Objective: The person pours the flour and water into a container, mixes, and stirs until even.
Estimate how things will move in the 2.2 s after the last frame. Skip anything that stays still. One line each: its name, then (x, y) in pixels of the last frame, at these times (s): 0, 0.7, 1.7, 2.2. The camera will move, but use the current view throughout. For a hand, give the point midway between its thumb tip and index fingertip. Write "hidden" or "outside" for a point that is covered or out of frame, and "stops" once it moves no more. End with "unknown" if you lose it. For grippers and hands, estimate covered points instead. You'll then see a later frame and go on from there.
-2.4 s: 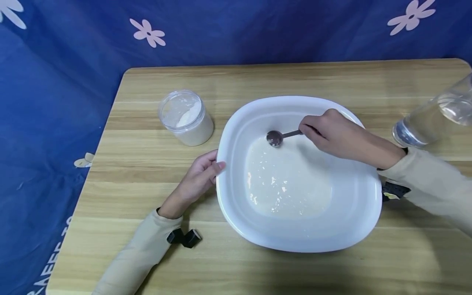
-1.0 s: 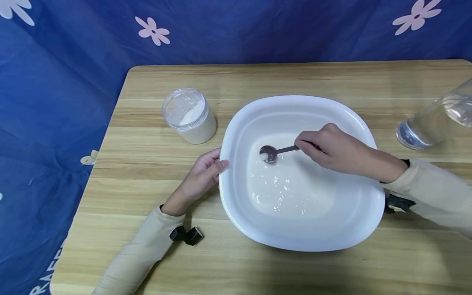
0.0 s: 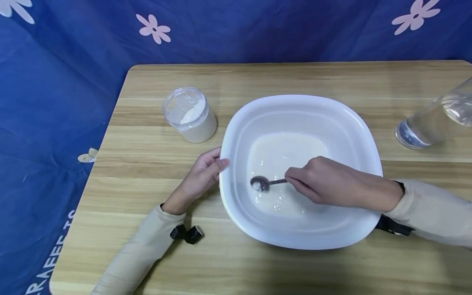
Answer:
dark brown long-handled spoon: (277, 182) (293, 170) (320, 156) hidden
right hand: (283, 185) (299, 175) (334, 158) unknown

